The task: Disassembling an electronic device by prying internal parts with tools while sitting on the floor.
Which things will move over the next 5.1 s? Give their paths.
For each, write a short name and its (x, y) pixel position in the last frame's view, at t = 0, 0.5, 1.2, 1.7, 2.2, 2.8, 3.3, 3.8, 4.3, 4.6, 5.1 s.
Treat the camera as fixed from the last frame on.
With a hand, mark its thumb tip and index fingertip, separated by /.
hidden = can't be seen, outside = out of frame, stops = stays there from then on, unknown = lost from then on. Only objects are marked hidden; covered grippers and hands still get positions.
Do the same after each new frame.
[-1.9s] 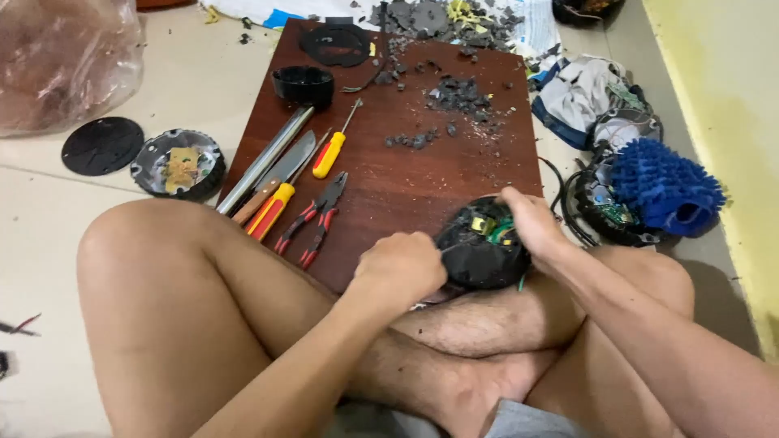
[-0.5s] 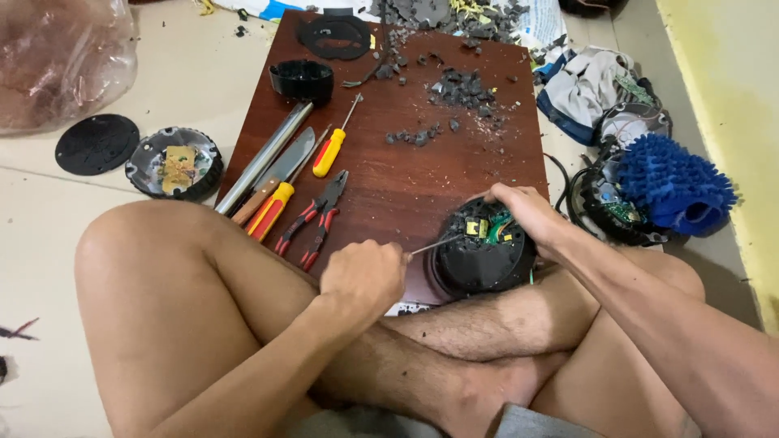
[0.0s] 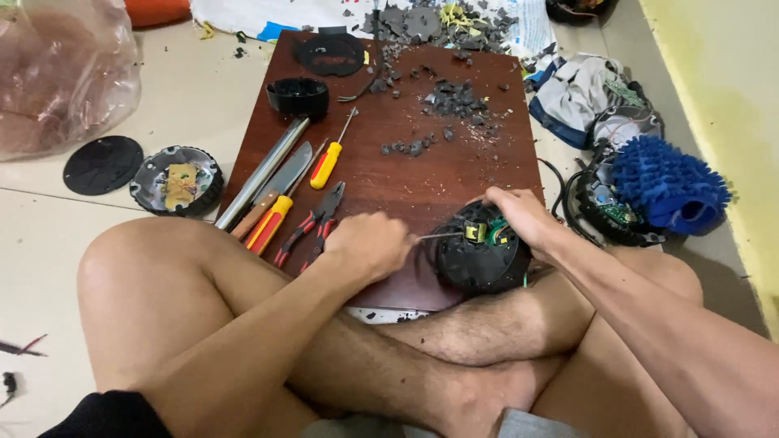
round black housing with green circuit board: (481, 249) (471, 262) (460, 260) (460, 262) (465, 262) (464, 262) (451, 258) (446, 249) stops
blue-handled screwdriver: (411, 240) (400, 251) (406, 271) (410, 286) (434, 308) (419, 269) (380, 173) (353, 190) (342, 188) (340, 178) (371, 163)
small yellow and black transformer: (475, 231) (461, 240) (449, 243) (454, 246) (460, 245) (460, 242) (433, 243) stops
left hand: (408, 240)/(395, 245) (395, 251)/(380, 258) (402, 236)/(397, 249) (415, 300)/(398, 303) (434, 320)/(437, 296) (418, 287)/(415, 248) (386, 144)/(384, 155) (353, 161)/(356, 172) (336, 158)/(339, 174) (334, 147)/(345, 164) (376, 130)/(378, 154)
right hand: (473, 199)/(476, 206) (462, 207)/(453, 216) (432, 204)/(443, 215) (444, 210)/(452, 218) (468, 212)/(469, 215) (465, 248)/(487, 216) (447, 225)/(445, 199) (444, 195)/(447, 193) (441, 192)/(441, 191) (435, 194)/(435, 193) (435, 196)/(438, 193)

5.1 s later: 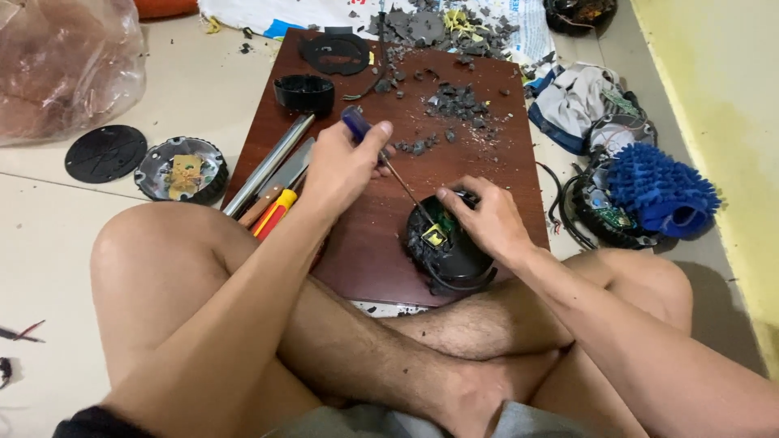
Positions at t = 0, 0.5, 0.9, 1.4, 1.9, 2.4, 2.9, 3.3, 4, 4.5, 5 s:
round black housing with green circuit board: (450, 243) (451, 245) (452, 243) (455, 247) (452, 247) (448, 245) (459, 258) (446, 256) (451, 260) (513, 231) (529, 233)
blue-handled screwdriver: (382, 157) (404, 158) (418, 287) (378, 154) (424, 155) (442, 323) (491, 211) (431, 173) (393, 319) (341, 210) (357, 233)
small yellow and black transformer: (433, 236) (434, 241) (432, 238) (439, 240) (436, 242) (429, 246) (430, 251) (431, 254) (407, 262) (388, 269) (395, 261)
left hand: (388, 125)/(389, 148) (421, 140)/(420, 162) (454, 266)/(443, 261) (378, 120)/(377, 133) (446, 142)/(427, 154) (451, 359)/(459, 327) (520, 203)/(491, 198) (444, 155)/(427, 150) (431, 288)/(427, 271) (367, 202)/(360, 198) (364, 264)/(374, 248)
right hand: (441, 192)/(444, 190) (437, 193)/(441, 193) (434, 191)/(441, 194) (449, 193)/(451, 196) (442, 193)/(443, 194) (430, 189)/(443, 194) (453, 203)/(447, 199) (440, 196)/(440, 216) (430, 211)/(439, 210) (532, 184)/(548, 170) (394, 267)/(406, 248)

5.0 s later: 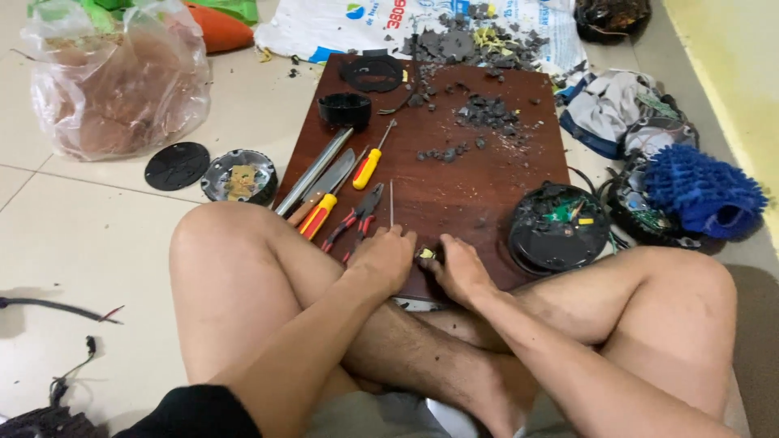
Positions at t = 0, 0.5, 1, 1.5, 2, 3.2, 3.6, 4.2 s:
blue-handled screwdriver: (392, 227) (401, 247) stops
small yellow and black transformer: (427, 255) (452, 257) (458, 268) (464, 261) (459, 245) (448, 242) (451, 255) (421, 239)
strip of yellow tape: hidden hidden hidden hidden hidden (461, 254) (481, 250) (458, 277)
left hand: (397, 261)/(407, 247) (462, 257)/(449, 248) (464, 280)/(460, 262) (462, 267)/(466, 252) (459, 249)/(454, 233) (463, 247)/(452, 231) (461, 247)/(445, 236) (420, 227)/(415, 231)
right hand: (427, 264)/(438, 247) (468, 266)/(460, 251) (470, 262)/(462, 256) (477, 253)/(469, 255) (471, 242)/(474, 248) (466, 250)/(465, 253) (487, 245)/(482, 249) (475, 254)/(477, 262)

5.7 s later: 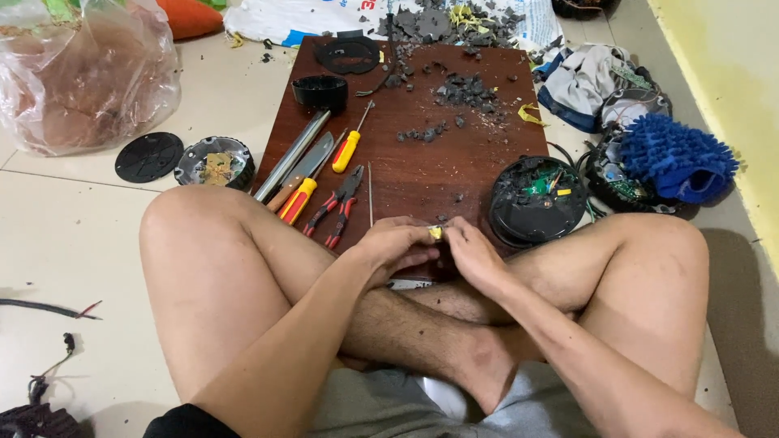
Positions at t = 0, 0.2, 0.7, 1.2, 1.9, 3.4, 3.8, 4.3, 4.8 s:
blue-handled screwdriver: (371, 223) (371, 223) (371, 223) (371, 223) (371, 223) (371, 223) (371, 223) (396, 232) (415, 244)
small yellow and black transformer: (436, 232) (438, 235) (434, 236) (428, 234) (427, 230) (462, 219) (460, 225) (462, 213) (462, 220)
red and black pliers: (340, 202) (340, 202) (340, 202) (340, 202) (340, 202) (379, 197) (359, 175) (341, 199) (341, 199)
left hand: (440, 240)/(433, 227) (439, 237)/(436, 231) (447, 244)/(442, 235) (441, 243)/(434, 232) (440, 239)/(430, 229) (364, 207)/(358, 199) (383, 203)/(356, 188) (395, 236)/(406, 230) (408, 267)/(411, 258)
right hand: (447, 230)/(439, 241) (449, 230)/(439, 246) (438, 232)/(438, 238) (439, 233)/(434, 239) (437, 234)/(432, 235) (456, 216)/(457, 217) (461, 214)/(452, 214) (459, 210)/(461, 207) (453, 219)/(454, 214)

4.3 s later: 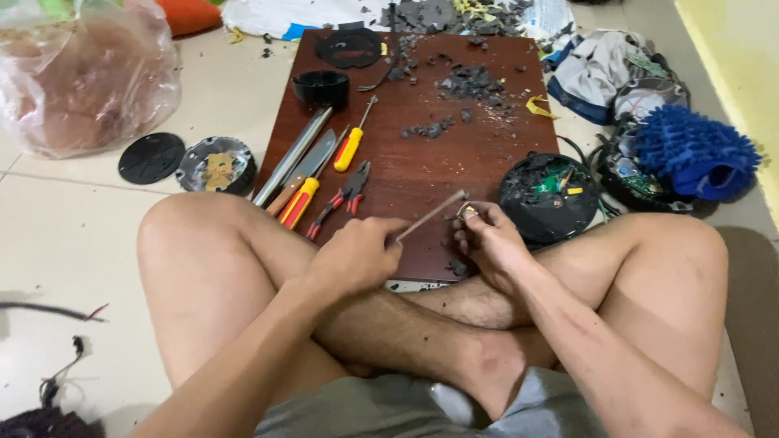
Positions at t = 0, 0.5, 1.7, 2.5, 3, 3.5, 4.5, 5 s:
blue-handled screwdriver: (399, 237) (420, 249) (441, 257) (431, 239) (438, 239) (433, 239) (422, 231) (413, 197)
small yellow and black transformer: (469, 214) (468, 221) (448, 232) (445, 224) (449, 230) (445, 230) (467, 216) (439, 224)
left hand: (398, 243)/(410, 234) (411, 274)/(415, 264) (443, 243)/(452, 258) (431, 240)/(421, 249) (435, 245)/(426, 252) (431, 243)/(426, 251) (425, 237)/(414, 244) (446, 227)/(426, 215)
right hand: (465, 211)/(467, 207) (459, 221)/(460, 215) (454, 223)/(453, 232) (453, 206)/(447, 225) (454, 220)/(449, 228) (450, 218)/(451, 242) (474, 204)/(462, 233) (436, 221)/(433, 223)

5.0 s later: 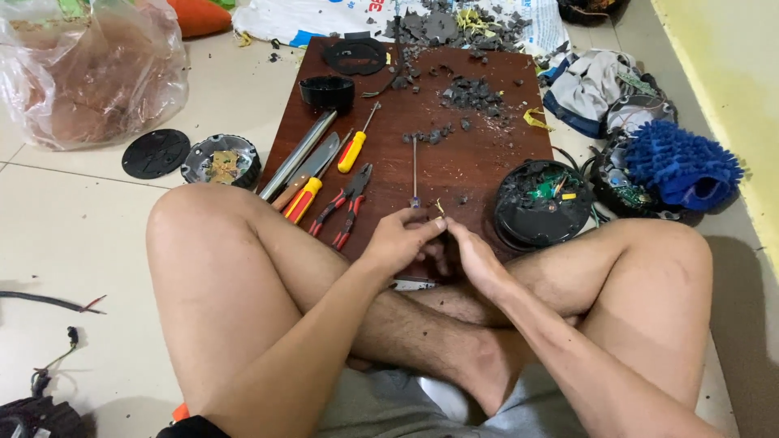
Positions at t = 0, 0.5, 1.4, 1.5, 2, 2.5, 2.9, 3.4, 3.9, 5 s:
small yellow and black transformer: (441, 223) (428, 234) (445, 237) (445, 237) (441, 235) (437, 233) (423, 220) (404, 217) (423, 228) (427, 232)
left hand: (447, 225)/(427, 215) (437, 245)/(434, 227) (441, 237)/(436, 227) (440, 238)/(436, 227) (442, 238)/(438, 226) (449, 241)/(439, 228) (427, 203)/(420, 206) (407, 197)/(401, 211) (427, 214)/(408, 222) (425, 223)/(422, 227)
right hand: (439, 218)/(434, 222) (430, 230)/(436, 239) (452, 229)/(447, 240) (453, 229)/(447, 239) (451, 227)/(443, 237) (453, 225)/(442, 233) (439, 209)/(430, 218) (454, 230)/(448, 238) (430, 229)/(432, 220) (438, 233)/(435, 238)

